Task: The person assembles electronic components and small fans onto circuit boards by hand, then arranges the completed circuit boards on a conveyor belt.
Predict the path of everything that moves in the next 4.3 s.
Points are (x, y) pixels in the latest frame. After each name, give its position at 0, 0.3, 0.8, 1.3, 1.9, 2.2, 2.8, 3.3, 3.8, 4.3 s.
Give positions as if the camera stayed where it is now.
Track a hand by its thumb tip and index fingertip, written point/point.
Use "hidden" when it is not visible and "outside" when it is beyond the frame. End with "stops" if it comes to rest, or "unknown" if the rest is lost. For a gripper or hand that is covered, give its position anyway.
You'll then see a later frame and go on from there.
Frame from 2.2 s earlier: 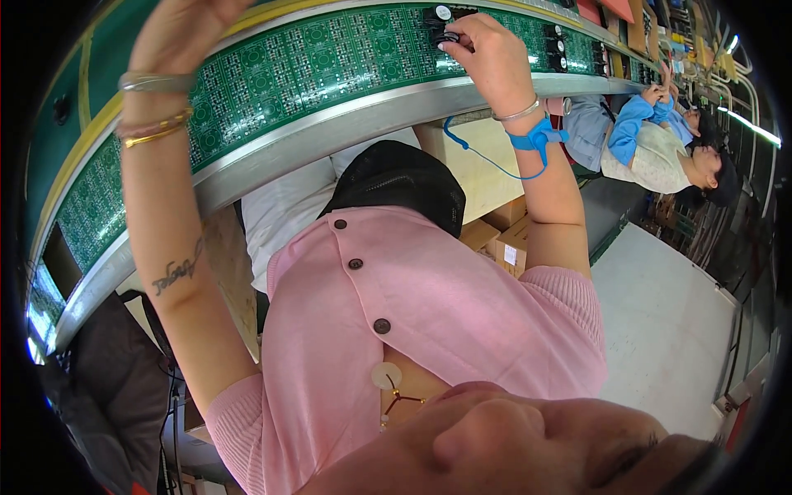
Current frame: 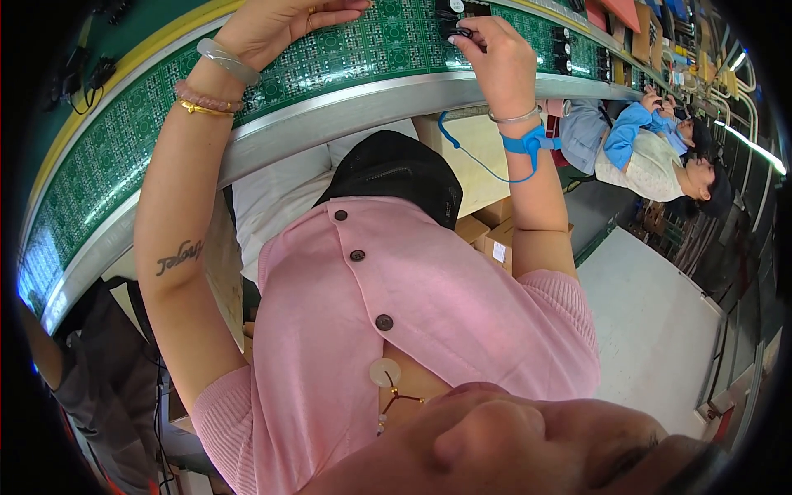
green circuit board panel: (377, 41) (377, 41) (377, 41) (377, 41) (377, 41) (377, 41) (377, 41) (422, 32) (487, 36) (556, 49)
green circuit board panel: (254, 80) (254, 80) (254, 80) (254, 80) (254, 80) (254, 80) (254, 80) (254, 80) (236, 69) (354, 43)
green circuit board panel: (105, 167) (105, 167) (105, 167) (105, 167) (105, 167) (105, 167) (105, 167) (100, 160) (99, 157) (184, 97)
black round component with white top: (460, 35) (463, 32) (457, 29) (457, 29) (457, 29) (457, 29) (457, 29) (457, 29) (542, 49) (583, 61)
black round component with white top: hidden hidden (374, 7) (470, 54) (464, 55) (463, 54) (458, 54) (458, 50) (543, 68) (583, 74)
black round component with white top: hidden hidden hidden hidden hidden hidden hidden (109, 63) (109, 63) (99, 83)
left hand: outside outside (367, 6)/outside (384, 15)/outside outside outside outside (208, 76)/(194, 39) (148, 171)/(111, 159) (130, 75)/(103, 61)
right hand: (455, 39)/(465, 26) (457, 36)/(469, 25) (456, 52)/(474, 22) (468, 74)/(477, 45) (466, 67)/(474, 52) (466, 67)/(470, 53) (460, 70)/(464, 54) (286, 139)/(317, 48) (419, 73)/(465, 32) (471, 44)/(493, 15)

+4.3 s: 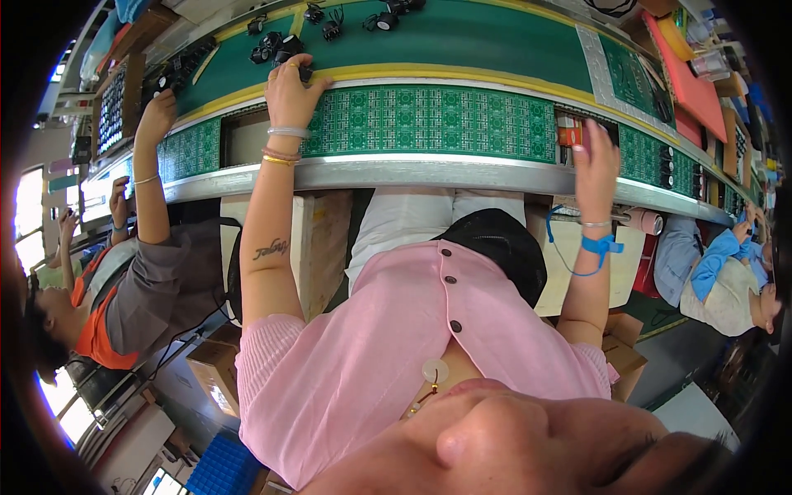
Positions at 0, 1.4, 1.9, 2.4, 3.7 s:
black round component with white top: (302, 73) (516, 121) (555, 114) (550, 108) hidden
black round component with white top: hidden (301, 43) hidden hidden (505, 93)
left hand: (325, 83)/(307, 60) (320, 60)/(299, 42) unknown
right hand: (573, 146)/(591, 122) (514, 135)/(519, 109) (552, 122)/(560, 106) (543, 114)/(551, 102) (490, 106)/(492, 81)

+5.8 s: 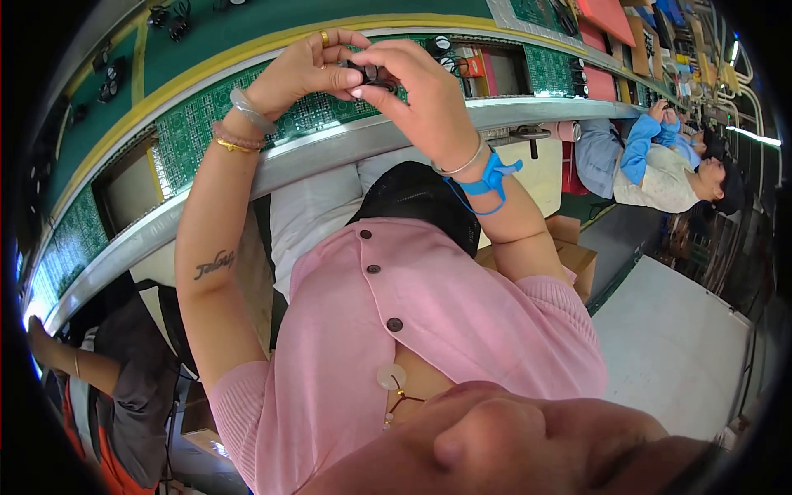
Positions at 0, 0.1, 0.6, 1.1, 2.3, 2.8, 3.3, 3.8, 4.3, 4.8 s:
black round component with white top: (366, 75) (406, 86) (448, 90) (445, 86) (443, 84) (463, 85) stops
left hand: (361, 69)/(372, 42) (357, 49)/(364, 35) (313, 13)/(324, 14) (312, 13)/(326, 12) (316, 14)/(328, 14) (334, 59)/(339, 42) (413, 87)/(429, 80) (403, 82)/(411, 79) (392, 71)/(435, 62) (398, 58)/(416, 56)
right hand: (362, 101)/(372, 57) (408, 101)/(413, 67) (453, 102)/(459, 83) (452, 99)/(454, 84) (453, 99)/(452, 85) (463, 115)/(474, 87) (416, 139)/(433, 107) (404, 146)/(418, 113) (415, 138)/(424, 110) (423, 136)/(433, 108)

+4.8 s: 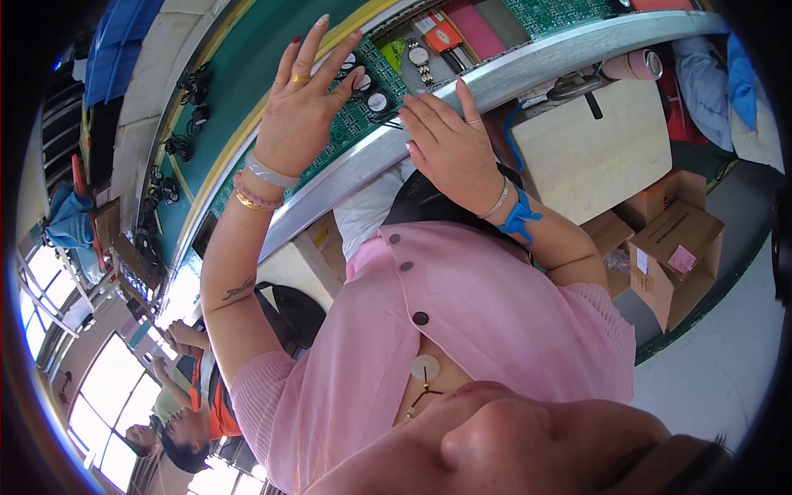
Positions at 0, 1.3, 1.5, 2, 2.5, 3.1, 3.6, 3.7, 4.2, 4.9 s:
green circuit board panel: (346, 118) (346, 118) (336, 112) (417, 52) outside stops
green circuit board panel: (241, 192) (283, 155) (275, 166) (298, 144) (306, 140) (306, 140) (340, 109) (351, 97) (325, 115) (325, 115)
black round component with white top: (346, 61) (346, 61) (348, 66) (449, 4) outside stops
black round component with white top: (361, 82) (361, 82) (363, 86) (467, 23) outside stops
black round component with white top: (377, 103) (377, 103) (374, 110) (481, 46) (617, 8) stops
bunch of black wired components: (161, 188) (161, 188) (161, 188) (161, 188) (161, 188) (198, 124) (209, 116) stops
black round component with white top: hidden hidden hidden hidden hidden (176, 150) (176, 150) (176, 150) (176, 139) (184, 127)
left hand: (334, 93)/(358, 75) (261, 200)/(257, 205) (257, 208)/(256, 213) (261, 202)/(259, 198) (194, 156)/(154, 162) (249, 91)/(215, 66) (173, 171)/(156, 175) (175, 167)/(159, 166) (182, 138)/(171, 138) (194, 129)/(185, 127)
right hand: (414, 146)/(409, 114) (316, 232)/(277, 194) (334, 209)/(295, 164) (399, 147)/(369, 92) (520, 49)/(531, 12) (310, 248)/(273, 221) (338, 213)/(305, 178) (349, 201)/(320, 164) (350, 197)/(329, 157) (350, 194)/(328, 160)

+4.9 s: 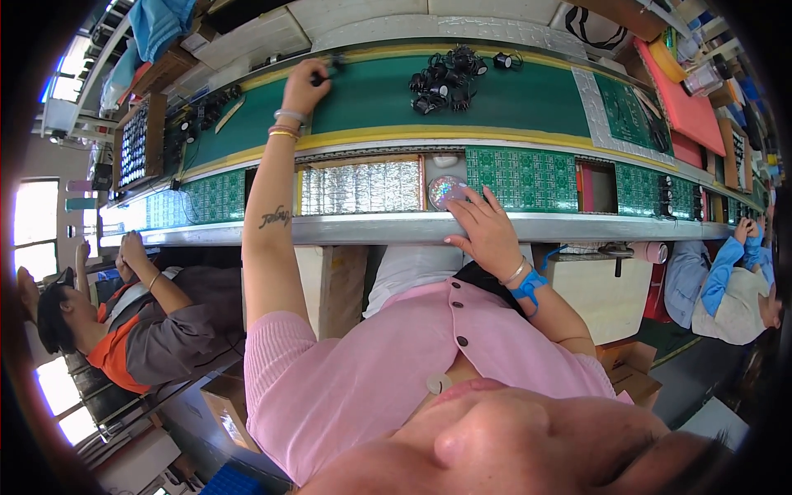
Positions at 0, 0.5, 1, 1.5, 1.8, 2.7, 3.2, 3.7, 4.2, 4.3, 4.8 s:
black round component with white top: (324, 72) (439, 136) (498, 209) (581, 172) (567, 164) stops
black round component with white top: hidden (399, 57) (399, 57) (382, 48) (365, 35) (494, 141) (500, 143) (516, 173) (568, 185) stops
black round component with white top: hidden hidden hidden hidden hidden hidden hidden hidden (403, 89) (382, 78) (467, 119)
left hand: (328, 82)/(324, 72) (423, 94)/(459, 111) (516, 183)/(521, 188) (381, 55)/(383, 36) (367, 41)/(368, 31) (485, 138)/(500, 131) (488, 141)/(502, 132) (504, 169)/(509, 153) (405, 99)/(395, 81) (406, 79)/(405, 67) (448, 113)/(466, 97)
right hand: (447, 241)/(451, 204) (470, 174)/(483, 125) (505, 225)/(488, 190) (572, 182)/(581, 163) (562, 174)/(569, 157) (560, 172)/(566, 155) (557, 175)/(563, 159) (514, 190)/(519, 158) (568, 196)/(577, 180) (566, 193)/(577, 178) (563, 189)/(572, 177)

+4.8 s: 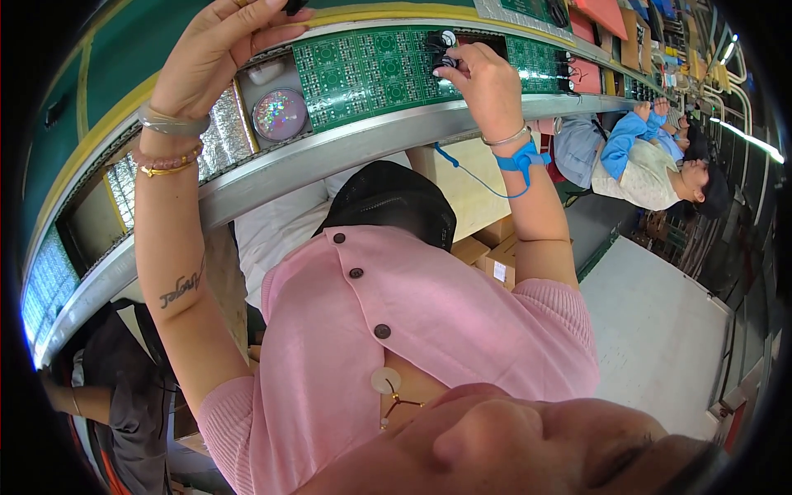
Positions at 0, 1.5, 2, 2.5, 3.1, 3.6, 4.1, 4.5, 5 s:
green circuit board panel: (375, 73) (375, 73) (375, 73) (375, 73) (412, 69) (520, 68) (550, 73) stops
green circuit board panel: (52, 275) (52, 275) (52, 275) (52, 275) (52, 275) (83, 215) (334, 93) stops
black round component with white top: (443, 41) (443, 41) (443, 41) (443, 41) (469, 40) (548, 56) hidden hidden hidden
black round component with white top: (447, 62) (447, 62) (447, 62) (447, 62) (474, 61) (551, 72) hidden hidden hidden
black round component with white top: (295, 5) (463, 91) (455, 88) (454, 85) (478, 85) (554, 90) hidden hidden hidden
black round component with white top: hidden hidden hidden hidden hidden hidden outside outside (425, 45)
left hand: (261, 6)/outside (326, 30)/(339, 13) (323, 27)/(337, 10) (312, 21)/(322, 7) (89, 145)/(61, 136) (101, 245)/(81, 241) outside (233, 23)/outside outside
right hand: (442, 72)/(454, 58) (454, 98)/(462, 82) (450, 97)/(458, 82) (452, 88)/(476, 50) (319, 153)/(312, 103) (447, 89)/(454, 64) (406, 102)/(406, 68) (304, 78)/(301, 14) (414, 62)/(421, 34)

